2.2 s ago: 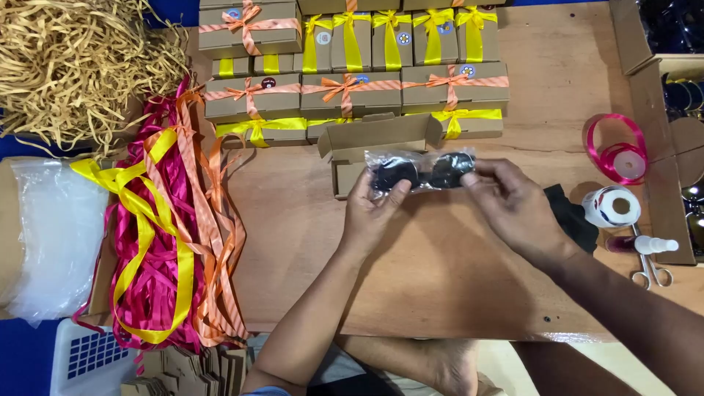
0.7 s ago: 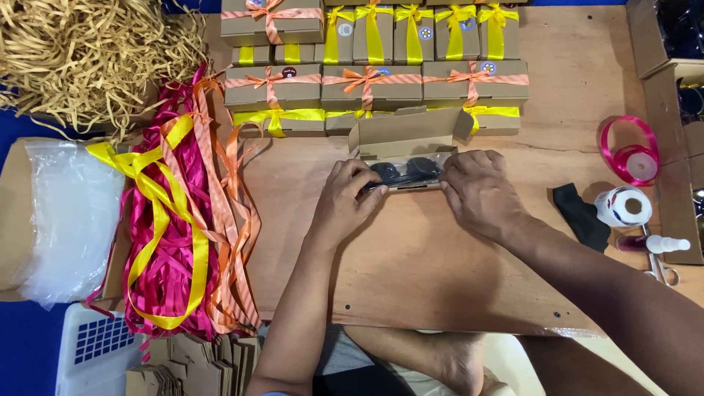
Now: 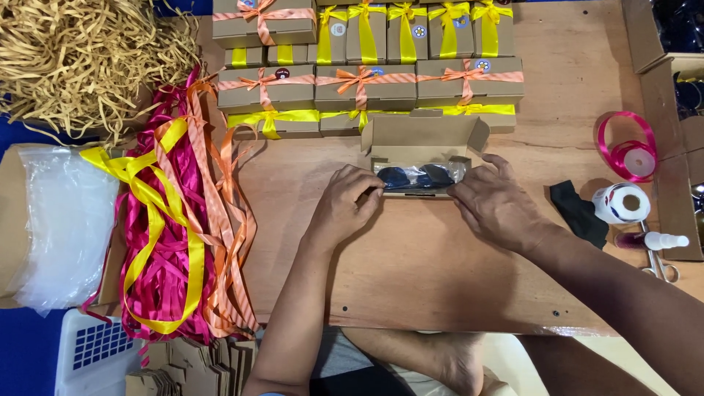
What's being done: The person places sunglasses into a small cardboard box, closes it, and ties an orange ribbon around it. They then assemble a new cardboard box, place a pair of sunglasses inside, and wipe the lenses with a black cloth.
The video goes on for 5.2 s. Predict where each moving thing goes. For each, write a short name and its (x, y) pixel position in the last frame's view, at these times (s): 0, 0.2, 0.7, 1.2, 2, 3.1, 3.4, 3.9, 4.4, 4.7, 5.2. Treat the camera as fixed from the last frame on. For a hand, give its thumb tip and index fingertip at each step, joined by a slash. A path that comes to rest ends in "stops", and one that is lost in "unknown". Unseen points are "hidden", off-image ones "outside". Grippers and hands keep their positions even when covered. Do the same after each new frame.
sunglasses in clear plastic sleeve: (418, 177) (419, 179) (420, 180) (424, 180) (424, 180) (427, 186) (427, 192) hidden hidden hidden hidden
small cardboard box with sticker: (422, 160) (424, 161) (424, 162) (427, 164) (430, 170) (428, 176) (425, 176) (422, 179) (420, 185) stops
left hand: (380, 192)/(386, 189) (380, 193)/(384, 187) (392, 200)/(384, 197) (394, 194)/(359, 135) (392, 197)/(373, 160) (396, 191)/(380, 159) (390, 187)/(384, 159) (397, 202)/(391, 169) (409, 209)/(400, 166) stops
right hand: (454, 199)/(457, 197) (456, 201)/(462, 199) (462, 206)/(462, 197) (492, 172)/(525, 131) (485, 184)/(488, 148) (482, 195)/(485, 167) (483, 185)/(482, 176) (474, 193)/(475, 181) (467, 199)/(466, 188) (462, 204)/(456, 195) (448, 216)/(431, 197)

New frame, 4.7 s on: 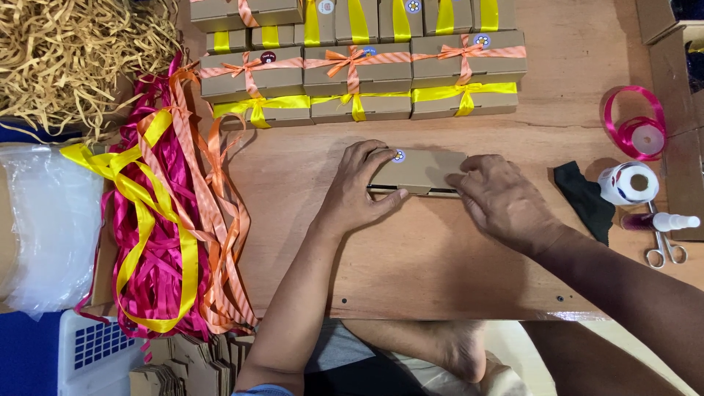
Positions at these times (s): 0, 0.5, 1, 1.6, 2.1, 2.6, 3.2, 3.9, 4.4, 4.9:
orange striped ribbon: hidden hidden hidden hidden hidden hidden hidden (203, 170) (167, 55) (454, 146)
left hand: (403, 197)/(396, 155) (403, 196)/(398, 154) (402, 194)/(398, 154) (409, 192)/(415, 183) (410, 191)/(408, 184) (401, 180)/(394, 184) (386, 185)/(382, 179) (195, 177)/(199, 177) (184, 124)/(184, 118) (413, 180)/(411, 179)
right hand: (461, 192)/(454, 183) (447, 204)/(429, 185) (451, 212)/(430, 189) (450, 212)/(430, 192) (476, 233)/(455, 194) (472, 223)/(453, 191) (474, 221)/(460, 186) (468, 220)/(457, 181) (464, 220)/(457, 184) (464, 214)/(468, 194)

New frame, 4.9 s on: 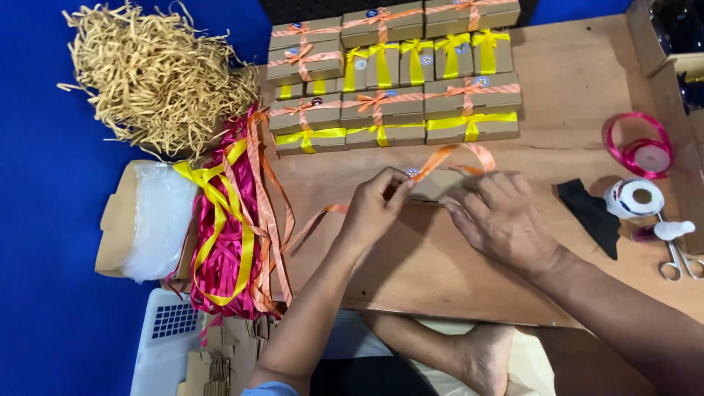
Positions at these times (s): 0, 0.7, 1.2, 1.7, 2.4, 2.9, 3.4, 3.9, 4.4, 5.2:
small cardboard box with sticker: (433, 186) (433, 186) (433, 186) (433, 186) (433, 186) (424, 186) (406, 198) (410, 206) stops
orange striped ribbon: (440, 155) (437, 177) (432, 198) (432, 212) (431, 211) (422, 209) (464, 216) (467, 210) (474, 212) (522, 207)
left hand: (410, 185)/(409, 185) (370, 190)/(375, 184) (340, 212)/(339, 210) (339, 202)/(333, 214) (349, 208)/(349, 211) (348, 208)/(348, 212) (348, 208)/(349, 211) (348, 207)/(349, 208) (327, 204)/(337, 196) (352, 205)/(351, 201)
right hand: (448, 210)/(452, 193) (511, 174)/(512, 170) (535, 190)/(531, 183) (532, 213)/(536, 212) (457, 221)/(462, 170) (455, 210)/(457, 171) (442, 224)/(442, 178) (470, 225)/(468, 180) (497, 225)/(506, 205) (446, 231)/(447, 189)

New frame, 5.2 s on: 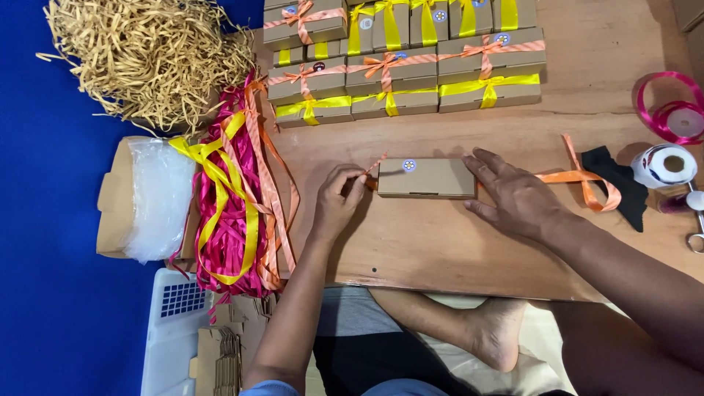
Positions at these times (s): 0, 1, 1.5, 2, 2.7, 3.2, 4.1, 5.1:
small cardboard box with sticker: (427, 178) (431, 177) (433, 177) (440, 176) (445, 175) (443, 176) (466, 156) (453, 163)
orange striped ribbon: (552, 177) (556, 174) (562, 173) (507, 178) (514, 170) (490, 168) (458, 160) (446, 176)
left hand: (366, 177)/(364, 173) (402, 182)/(403, 163) (414, 172)/(411, 171) (420, 176)/(418, 176) (421, 177)/(420, 170) (422, 174)/(420, 175) (443, 157)/(437, 160) (441, 168)/(436, 170)
right hand: (465, 204)/(467, 159) (470, 198)/(463, 166) (472, 198)/(464, 165) (517, 182)/(530, 167) (541, 160)/(552, 179) (490, 175)/(500, 178) (450, 191)/(452, 186) (485, 163)/(487, 142)

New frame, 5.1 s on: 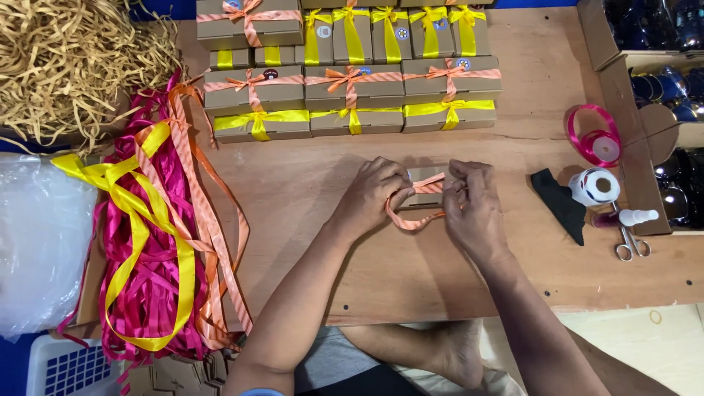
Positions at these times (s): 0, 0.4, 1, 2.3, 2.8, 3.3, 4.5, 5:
orange striped ribbon: (416, 198) (412, 198) (410, 195) (406, 196) (402, 190) (403, 189) (437, 187) (461, 208)
left hand: (413, 191)/(406, 192) (411, 192)/(405, 191) (407, 188)/(388, 190) (399, 173)/(391, 178) (408, 220)/(401, 171) (404, 197)/(397, 190) (399, 194)/(399, 184) (400, 193)/(400, 183)
right hand: (452, 185)/(453, 165) (437, 187)/(435, 181) (441, 184)/(451, 190) (432, 184)/(442, 191) (437, 182)/(445, 191) (433, 187)/(445, 186) (489, 176)/(487, 175) (489, 176)/(497, 168)

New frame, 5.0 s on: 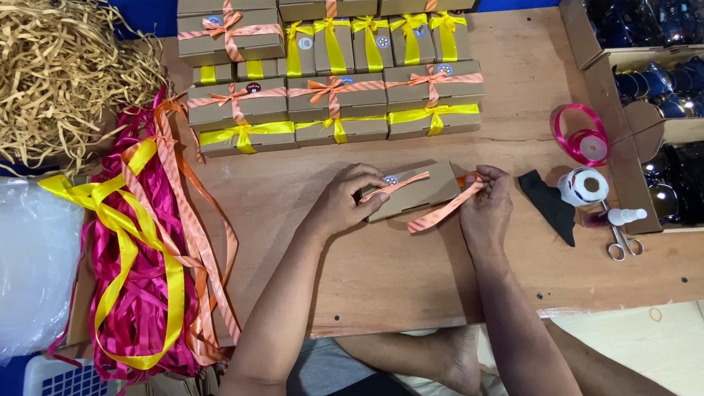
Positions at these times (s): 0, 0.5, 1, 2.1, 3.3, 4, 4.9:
small cardboard box with sticker: (411, 191) (411, 191) (410, 192) (411, 189) (411, 187) (423, 178) (420, 177)
orange striped ribbon: (445, 210) (445, 211) (442, 212) (398, 206) (400, 196) (409, 184) (407, 173)
left hand: (385, 198)/(384, 188) (384, 199)/(384, 188) (386, 200)/(384, 190) (388, 198)/(383, 198) (387, 187)/(380, 188) (402, 167)/(394, 166) (414, 114)/(418, 103)
right hand: (472, 178)/(479, 169) (474, 174)/(470, 170) (475, 175)/(467, 174) (419, 187)/(417, 181) (417, 187)/(424, 193) (413, 194)/(415, 194) (409, 192)/(414, 194)

